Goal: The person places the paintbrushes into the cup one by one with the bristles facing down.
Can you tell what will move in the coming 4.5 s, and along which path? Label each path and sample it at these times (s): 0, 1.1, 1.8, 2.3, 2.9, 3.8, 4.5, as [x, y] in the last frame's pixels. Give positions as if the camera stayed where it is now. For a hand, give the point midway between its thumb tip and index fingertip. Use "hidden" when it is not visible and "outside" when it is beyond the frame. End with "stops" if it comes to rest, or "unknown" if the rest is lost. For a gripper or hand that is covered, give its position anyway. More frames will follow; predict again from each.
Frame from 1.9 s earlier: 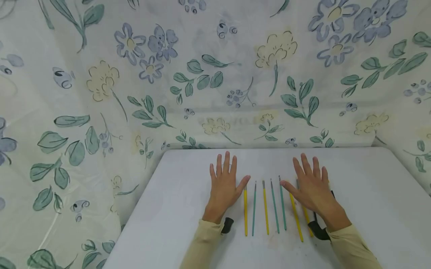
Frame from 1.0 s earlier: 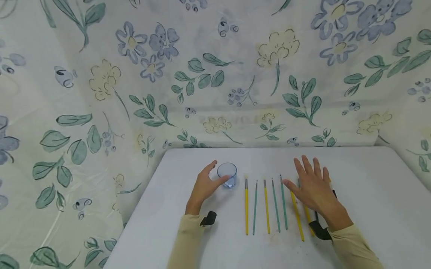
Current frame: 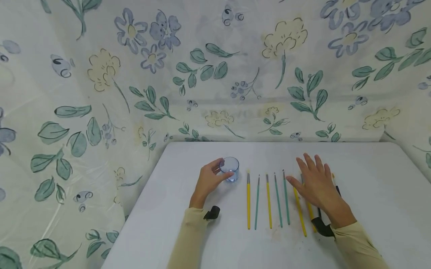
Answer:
dark blue paintbrush: hidden [343, 204] [343, 204] [343, 204] [343, 204] [355, 215] [354, 219]
right hand: [281, 168] [332, 190] [336, 200] [333, 201] [329, 201] [342, 211] [343, 220]

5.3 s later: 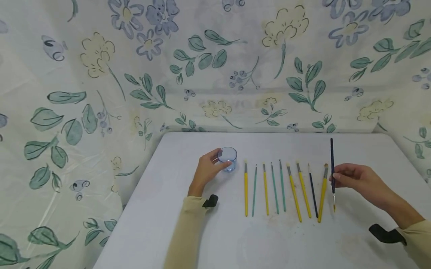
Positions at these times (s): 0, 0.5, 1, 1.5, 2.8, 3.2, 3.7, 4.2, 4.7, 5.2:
dark blue paintbrush: [333, 175] [324, 168] [314, 168] [306, 160] [265, 129] [247, 129] [237, 139] [236, 141] stops
right hand: [319, 174] [309, 171] [301, 168] [292, 161] [252, 131] [235, 131] [226, 139] [224, 142] [224, 145] [228, 146]

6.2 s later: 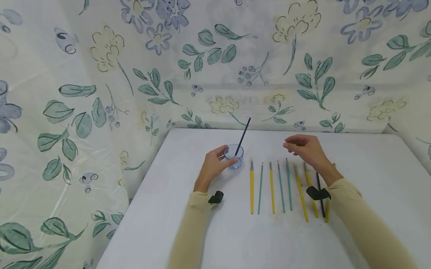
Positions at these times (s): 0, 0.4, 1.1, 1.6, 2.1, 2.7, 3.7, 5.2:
thick yellow paintbrush: [330, 196] [330, 196] [330, 196] [330, 196] [330, 196] [327, 193] [333, 196] [310, 156]
right hand: [273, 143] [293, 150] [315, 171] [320, 184] [317, 192] [314, 194] [318, 196] [296, 156]

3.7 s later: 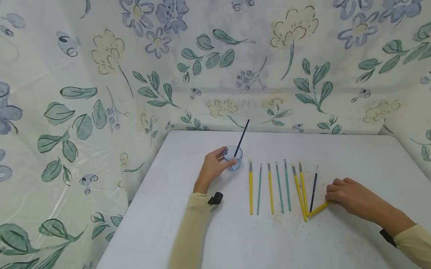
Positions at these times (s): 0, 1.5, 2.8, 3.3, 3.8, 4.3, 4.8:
thick yellow paintbrush: [330, 202] [306, 161] [272, 134] [263, 130] [256, 132] [250, 137] [244, 141]
right hand: [316, 202] [293, 161] [261, 133] [252, 129] [245, 130] [239, 135] [233, 139]

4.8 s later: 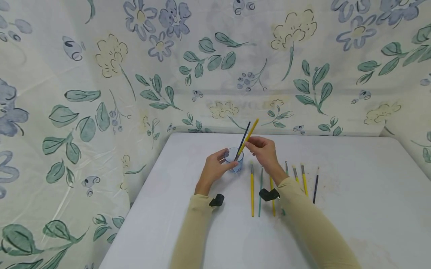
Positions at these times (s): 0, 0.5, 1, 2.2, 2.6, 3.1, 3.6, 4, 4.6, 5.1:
thin dark paintbrush: [315, 191] [315, 191] [315, 191] [315, 191] [315, 191] [315, 191] [326, 180] [328, 186] [331, 202] [325, 212]
right hand: [235, 140] [232, 145] [234, 145] [268, 158] [282, 171] [299, 184] [305, 190] [309, 196] [309, 203] [308, 210]

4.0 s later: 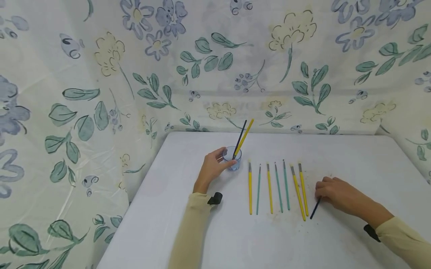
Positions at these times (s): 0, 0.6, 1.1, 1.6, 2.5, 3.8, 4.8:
thin dark paintbrush: [321, 197] [322, 206] [320, 214] [306, 193] [277, 137] [245, 145] [242, 147]
right hand: [305, 199] [305, 206] [304, 213] [289, 191] [266, 136] [235, 141] [267, 154]

